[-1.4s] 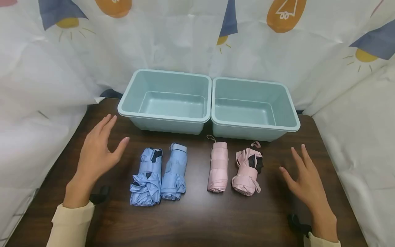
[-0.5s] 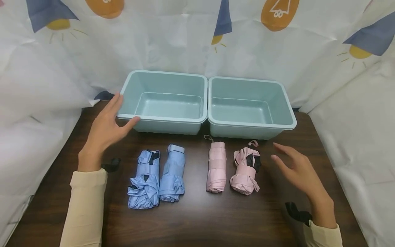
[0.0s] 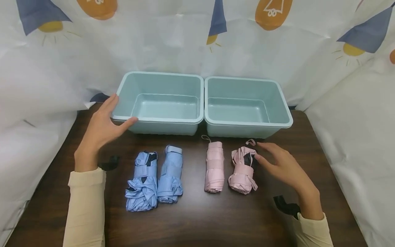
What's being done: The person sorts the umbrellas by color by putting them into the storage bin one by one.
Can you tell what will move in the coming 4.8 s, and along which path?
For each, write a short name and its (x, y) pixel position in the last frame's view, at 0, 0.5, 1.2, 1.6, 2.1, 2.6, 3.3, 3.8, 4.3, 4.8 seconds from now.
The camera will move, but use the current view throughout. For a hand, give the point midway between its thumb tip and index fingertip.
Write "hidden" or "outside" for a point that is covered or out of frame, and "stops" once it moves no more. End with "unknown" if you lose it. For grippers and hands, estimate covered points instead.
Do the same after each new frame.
right hand: (253, 151) (249, 156) (242, 158) (239, 157) (239, 163) stops

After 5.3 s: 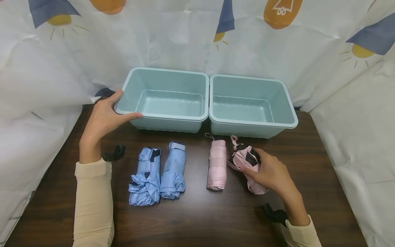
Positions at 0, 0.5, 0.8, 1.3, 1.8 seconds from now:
loosely folded pink and black umbrella: (251, 169) (251, 167) (251, 168) (254, 165) (267, 149)
right hand: (242, 160) (242, 156) (241, 156) (246, 155) (258, 141)

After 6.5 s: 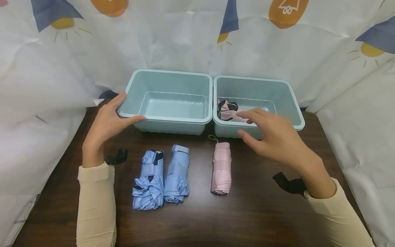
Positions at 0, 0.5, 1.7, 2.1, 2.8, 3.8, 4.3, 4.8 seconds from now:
neatly rolled pink umbrella: (222, 168) (222, 168) (222, 168) (221, 168) (222, 169) (224, 172) (226, 172) (231, 172)
right hand: (233, 125) (222, 152) (222, 155) (217, 155) (214, 159) (214, 166) (215, 166) (218, 167)

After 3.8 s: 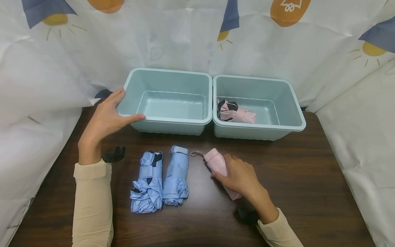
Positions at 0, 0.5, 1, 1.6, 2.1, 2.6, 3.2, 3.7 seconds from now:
neatly rolled pink umbrella: (224, 174) (226, 174) (231, 174) (242, 165) (253, 154) (268, 129) (274, 103) (271, 94)
right hand: (214, 167) (215, 167) (218, 169) (228, 160) (238, 150) (252, 125) (261, 98) (258, 89)

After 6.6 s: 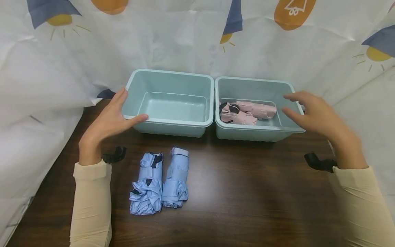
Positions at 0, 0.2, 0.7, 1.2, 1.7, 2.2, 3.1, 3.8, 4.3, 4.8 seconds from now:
right hand: (279, 104) (285, 108) (288, 114) (290, 116) (290, 116) (289, 116) (290, 116) (286, 111) (286, 112) unknown

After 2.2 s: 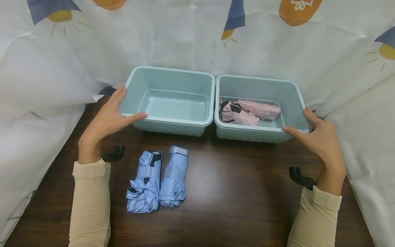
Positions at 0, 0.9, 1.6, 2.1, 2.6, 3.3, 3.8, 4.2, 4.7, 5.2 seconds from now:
loosely folded blue and black umbrella: (146, 182) (146, 182) (146, 182) (146, 182) (148, 182) (149, 182) (148, 181) (149, 179) (145, 176) (141, 173)

